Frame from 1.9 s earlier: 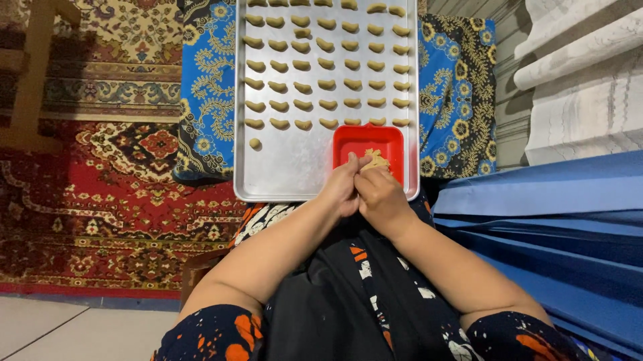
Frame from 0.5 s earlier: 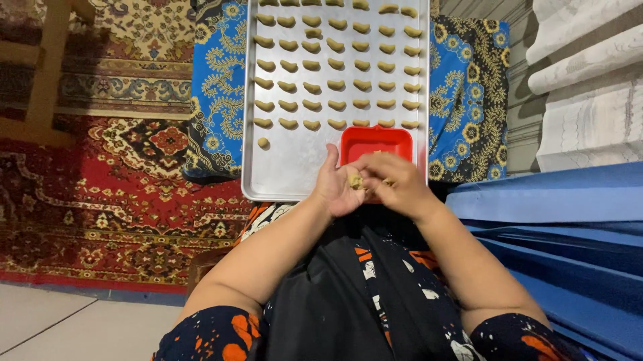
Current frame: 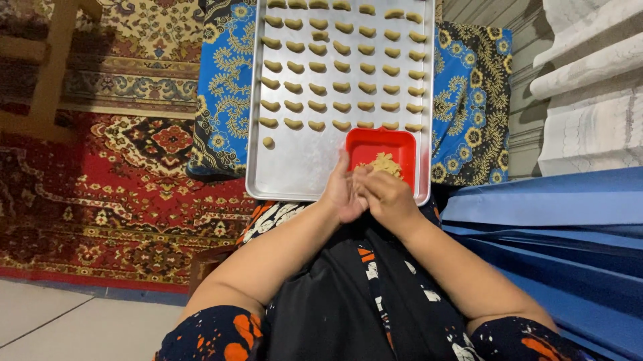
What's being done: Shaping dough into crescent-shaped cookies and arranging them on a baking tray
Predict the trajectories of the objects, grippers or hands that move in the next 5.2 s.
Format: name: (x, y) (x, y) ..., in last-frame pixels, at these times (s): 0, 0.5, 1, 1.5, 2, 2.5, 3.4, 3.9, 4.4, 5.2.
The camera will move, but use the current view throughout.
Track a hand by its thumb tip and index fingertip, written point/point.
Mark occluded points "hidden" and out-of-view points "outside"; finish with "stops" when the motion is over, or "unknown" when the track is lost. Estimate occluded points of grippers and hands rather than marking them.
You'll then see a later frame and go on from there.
small dough ball: (341, 178) (324, 175) (314, 177) (320, 181) (332, 180) (354, 183) hidden hidden hidden hidden
left hand: (340, 155)/(369, 168) (329, 154)/(331, 141) (304, 145)/(324, 147) (314, 150)/(330, 151) (314, 145)/(346, 147) (351, 152)/(366, 153) (345, 134)/(387, 148) (355, 139)/(379, 138) (350, 147)/(379, 144) (298, 154)/(335, 161)
right hand: (355, 190)/(352, 184) (378, 161)/(376, 152) (353, 175)/(356, 169) (352, 178)/(356, 169) (372, 170)/(372, 160) (358, 180)/(357, 173) (349, 195)/(352, 134) (342, 179)/(372, 130) (321, 199)/(361, 135) (299, 170)/(308, 128)

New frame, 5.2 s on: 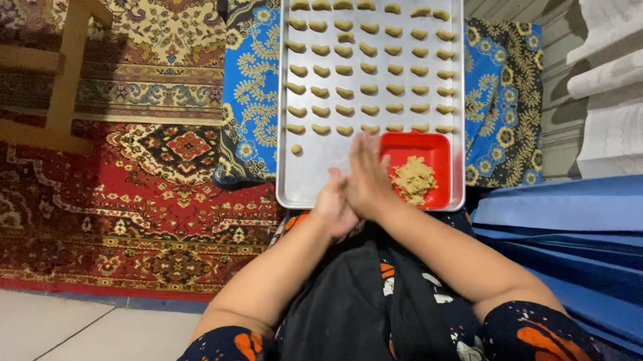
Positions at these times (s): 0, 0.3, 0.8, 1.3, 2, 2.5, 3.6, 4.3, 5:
left hand: (332, 164)/(370, 170) (319, 155)/(343, 146) (310, 147)/(360, 140) (303, 142)/(348, 150) (302, 166)/(353, 142) (321, 160)/(367, 158) (311, 150)/(367, 149) (308, 154)/(371, 159) (300, 148)/(366, 148)
right hand: (335, 182)/(346, 139) (318, 193)/(330, 146) (321, 192)/(323, 138) (313, 212)/(332, 146) (312, 218)/(322, 157) (322, 178)/(350, 126) (328, 169)/(356, 123) (325, 177)/(349, 124) (320, 180)/(330, 137)

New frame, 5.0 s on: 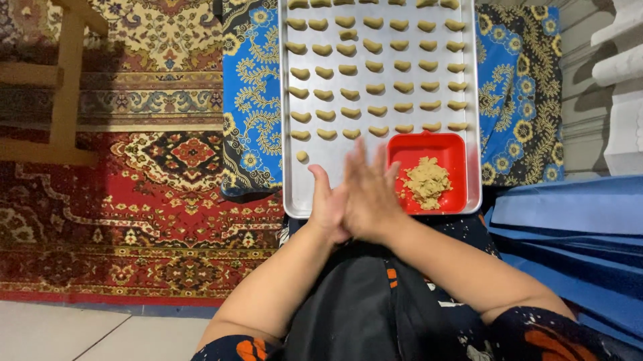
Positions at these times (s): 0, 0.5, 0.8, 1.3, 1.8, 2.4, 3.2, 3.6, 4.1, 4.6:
small dough ball: hidden (348, 193) (343, 183) (336, 170) (331, 158) stops
left hand: (307, 162)/(377, 156) (300, 163)/(361, 160) (306, 162)/(352, 162) (302, 154)/(304, 146) (317, 157)/(320, 151) (309, 155)/(312, 151) (324, 158)/(329, 156) (327, 159)/(333, 156) (334, 160)/(339, 158) (386, 157)/(406, 159)
right hand: (330, 193)/(338, 149) (341, 199)/(337, 179) (343, 201)/(337, 191) (328, 160)/(329, 155) (381, 163)/(386, 157) (417, 182)/(427, 176) (404, 168)/(405, 157) (412, 174)/(410, 162) (396, 167)/(397, 166) (408, 188)/(405, 178)

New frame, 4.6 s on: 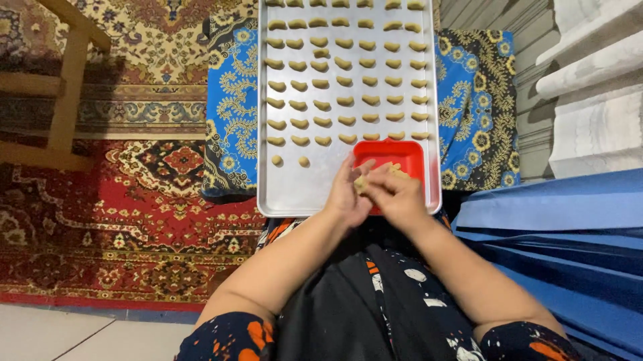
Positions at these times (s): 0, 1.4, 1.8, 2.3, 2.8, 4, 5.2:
left hand: (350, 158)/(371, 161) (346, 150)/(400, 156) (366, 158)/(390, 173) (344, 143)/(394, 159) (340, 153)/(393, 156) (345, 159)/(392, 156) (347, 186)/(389, 168)
right hand: (364, 184)/(362, 175) (354, 210)/(380, 148) (361, 177)/(397, 133) (350, 198)/(379, 146) (350, 206)/(378, 153) (356, 193)/(393, 136) (364, 181)/(389, 135)

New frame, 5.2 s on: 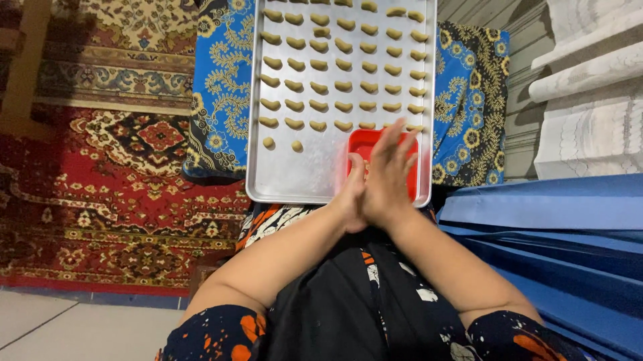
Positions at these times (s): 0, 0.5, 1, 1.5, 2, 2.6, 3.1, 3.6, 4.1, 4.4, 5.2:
small dough ball: hidden hidden hidden hidden hidden hidden hidden hidden (336, 183) (326, 145) (323, 146)
left hand: (347, 173)/(390, 158) (336, 138)/(395, 141) (334, 142)/(388, 145) (342, 144)/(389, 152) (330, 146)/(383, 153) (332, 173)/(384, 156) (323, 134)/(385, 138) (303, 146)/(355, 140) (302, 158)/(328, 169) (276, 145)/(289, 146) (279, 148)/(291, 148)
right hand: (363, 169)/(393, 124) (335, 222)/(354, 157) (352, 172)/(392, 128) (346, 170)/(384, 125) (346, 194)/(375, 127) (339, 188)/(375, 125) (321, 221)/(342, 152) (343, 182)/(354, 142) (330, 188)/(327, 177) (323, 149)/(322, 141) (326, 152)/(328, 144)

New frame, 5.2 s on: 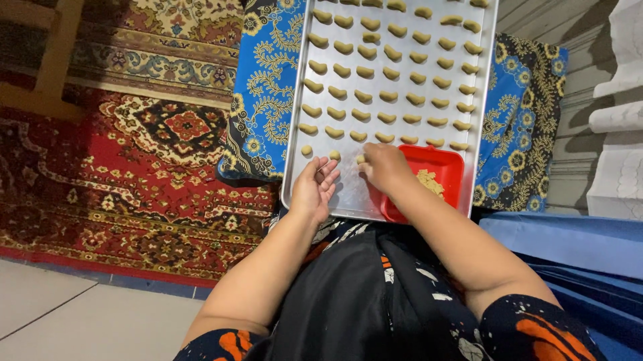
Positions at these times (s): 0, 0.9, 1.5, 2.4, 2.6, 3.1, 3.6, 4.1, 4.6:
left hand: (317, 159)/(327, 159) (314, 159)/(319, 158) (378, 202)/(367, 183) (408, 164)/(416, 176) (410, 162)/(435, 178) (412, 167)/(422, 168) (388, 156)/(434, 168) (405, 182)/(441, 152) (399, 146)/(453, 151)
right hand: (363, 166)/(366, 158) (352, 169)/(356, 160) (406, 192)/(431, 173) (426, 200)/(422, 182) (415, 209)/(419, 197) (428, 204)/(426, 190) (432, 198)/(436, 153) (420, 219)/(436, 158) (411, 210)/(444, 143)

